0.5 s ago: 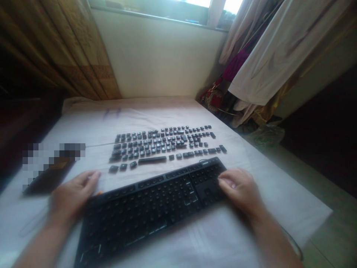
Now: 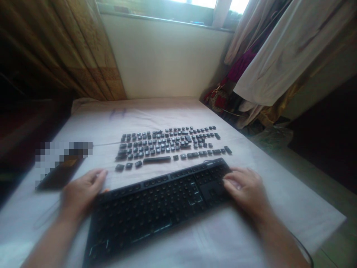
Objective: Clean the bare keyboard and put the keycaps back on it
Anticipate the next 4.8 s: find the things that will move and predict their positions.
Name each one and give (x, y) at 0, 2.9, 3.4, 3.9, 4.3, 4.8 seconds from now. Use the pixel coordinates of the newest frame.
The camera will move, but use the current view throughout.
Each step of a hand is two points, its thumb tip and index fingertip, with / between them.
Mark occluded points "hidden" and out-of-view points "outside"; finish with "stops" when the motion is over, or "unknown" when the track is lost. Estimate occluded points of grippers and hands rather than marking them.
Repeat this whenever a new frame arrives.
right hand: (227, 180)/(224, 181) (233, 172)/(230, 174) (236, 181)/(234, 185) stops

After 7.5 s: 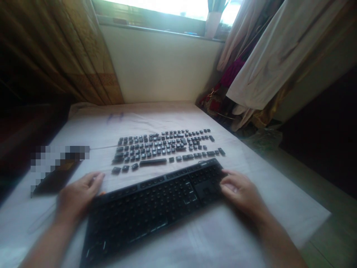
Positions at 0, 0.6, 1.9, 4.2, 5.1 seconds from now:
right hand: (224, 184)/(221, 187) (222, 186)/(219, 188) (218, 186)/(217, 188) (197, 199)/(194, 203) (195, 198)/(192, 203)

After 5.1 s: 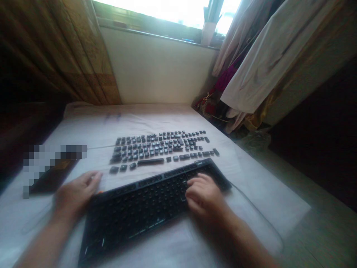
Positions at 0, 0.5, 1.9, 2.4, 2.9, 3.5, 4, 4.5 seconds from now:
small white cleaning wad: hidden (176, 196) hidden hidden hidden (176, 199) (171, 203) (171, 204)
left hand: (97, 174)/(98, 176) (99, 175)/(98, 176) (100, 175)/(101, 174) (97, 181)/(97, 166) (98, 182)/(95, 168) stops
right hand: (191, 195)/(189, 200) (182, 195)/(179, 201) unknown

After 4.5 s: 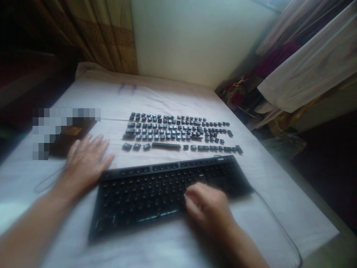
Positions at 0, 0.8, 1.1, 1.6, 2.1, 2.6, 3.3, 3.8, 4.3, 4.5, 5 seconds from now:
small white cleaning wad: (185, 195) (179, 198) (179, 197) (178, 197) (173, 199) (172, 198) (167, 201) (164, 200) (165, 201) (164, 202) (161, 204)
right hand: (192, 195)/(189, 202) (185, 197)/(183, 205) (185, 197)/(183, 204) (184, 197)/(182, 202) (181, 199)/(179, 206) (178, 199)/(176, 205) (176, 201)/(173, 208) (172, 199)/(171, 208) (172, 200)/(170, 206) (171, 202)/(169, 210) (169, 202)/(168, 211)

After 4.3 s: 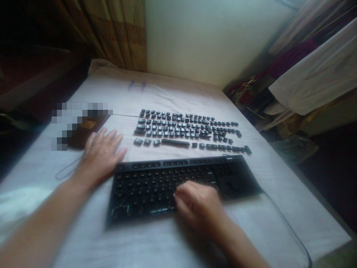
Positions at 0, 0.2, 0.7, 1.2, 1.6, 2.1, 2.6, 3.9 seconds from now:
small white cleaning wad: (175, 195) (174, 196) (171, 197) (171, 197) (171, 197) (164, 199) (163, 198) hidden
right hand: (182, 195)/(180, 201) (182, 196)/(179, 203) (179, 197)/(178, 205) (179, 196)/(176, 203) (179, 197)/(177, 204) (173, 198)/(171, 208) (172, 197)/(170, 207) (165, 199)/(162, 206)

